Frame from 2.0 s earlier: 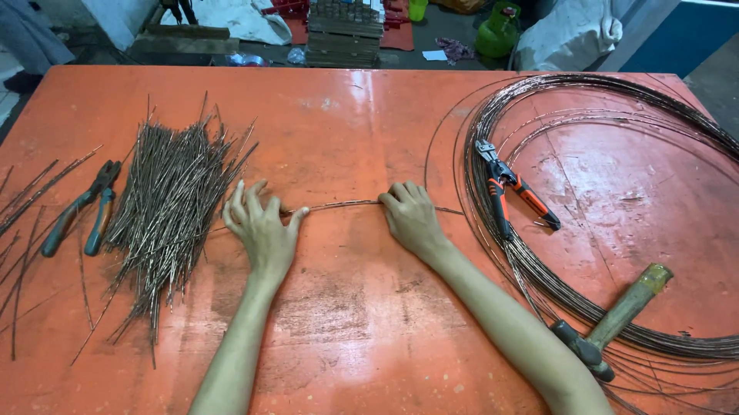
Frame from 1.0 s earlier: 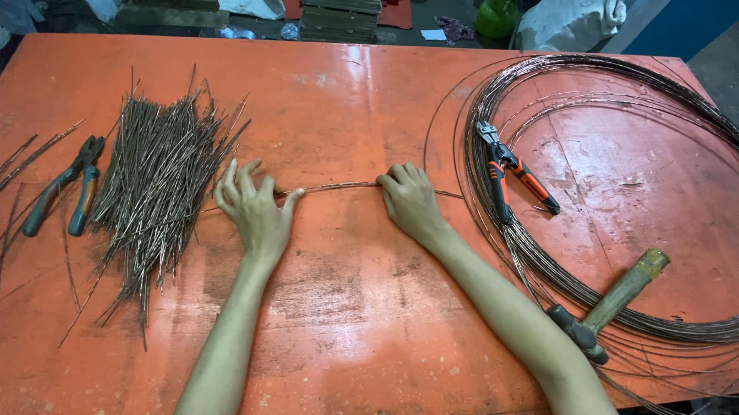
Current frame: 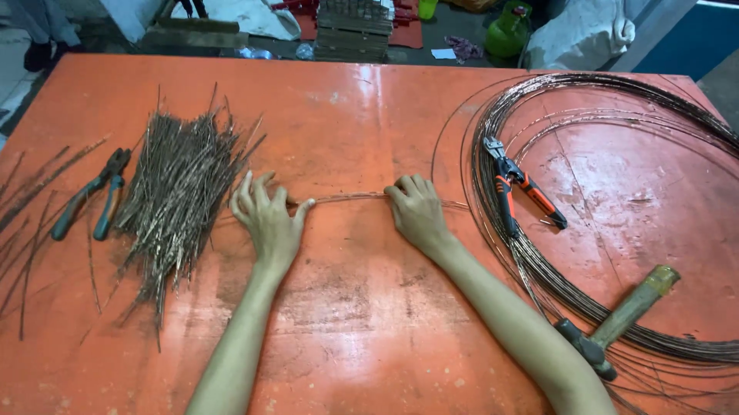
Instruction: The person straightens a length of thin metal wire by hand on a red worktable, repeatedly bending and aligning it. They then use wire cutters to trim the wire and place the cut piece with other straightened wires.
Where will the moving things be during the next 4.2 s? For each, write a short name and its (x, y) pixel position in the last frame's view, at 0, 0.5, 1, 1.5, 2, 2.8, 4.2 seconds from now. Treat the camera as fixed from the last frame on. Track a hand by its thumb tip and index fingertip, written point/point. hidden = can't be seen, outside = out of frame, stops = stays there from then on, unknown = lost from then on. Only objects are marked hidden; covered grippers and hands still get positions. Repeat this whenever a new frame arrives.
orange and black wire cutters: (512, 176) (512, 176) (512, 176) (512, 176) (512, 176) (512, 176) (485, 174)
right hand: (392, 195)/(388, 193) (393, 196)/(389, 193) (392, 195)/(390, 195) (401, 191)/(394, 187) (401, 192)/(391, 185) (394, 191)/(388, 182) (499, 204)/(488, 195)

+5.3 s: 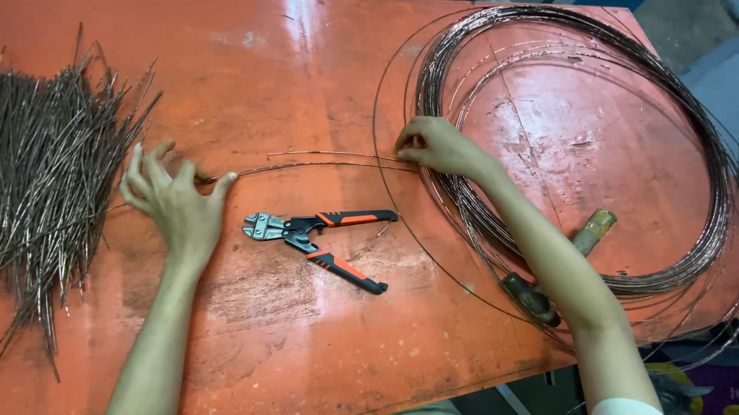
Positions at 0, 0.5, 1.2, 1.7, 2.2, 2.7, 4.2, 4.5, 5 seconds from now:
orange and black wire cutters: (309, 236) (309, 236) (309, 236) (309, 236) (311, 236) (305, 230) (309, 204) (310, 200) (317, 198)
long thin metal wire: (283, 166) (281, 165) (280, 166) (269, 170) stops
right hand: (398, 155)/(399, 152) (385, 158)/(386, 153) (388, 161)/(388, 156) (362, 203)/(369, 164) (343, 291)/(338, 210) (302, 244)/(344, 270) (318, 249)/(313, 242) (314, 246)/(315, 236) (328, 245)/(319, 230)

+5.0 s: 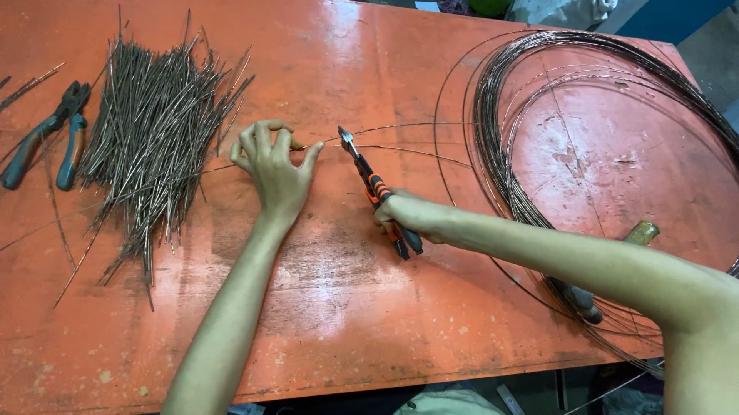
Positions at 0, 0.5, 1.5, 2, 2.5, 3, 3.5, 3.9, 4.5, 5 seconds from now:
orange and black wire cutters: (374, 184) (378, 189) (377, 189) (375, 189) (387, 191) (427, 193) (437, 190) (438, 190) (437, 188) (446, 197)
long thin metal wire: (351, 145) (353, 146) (350, 146) (352, 149) (354, 148) (357, 146) (360, 148) (360, 148) (360, 148) (284, 160)
left hand: (320, 145)/(297, 154) (322, 145)/(300, 157) (322, 148)/(299, 155) (323, 149)/(300, 156) (325, 154)/(302, 157) (322, 149)/(302, 156) (328, 137)/(303, 143) (340, 144)/(314, 146) (331, 159)/(307, 160) (414, 149)/(396, 140)
right hand: (387, 225)/(375, 213) (385, 232)/(377, 229) (377, 227)/(379, 225) (380, 222)/(379, 222) (388, 224)/(384, 220) (435, 214)/(433, 201) (433, 221)/(462, 181) (426, 216)/(451, 180) (425, 211)/(448, 171) (417, 150)/(413, 139)

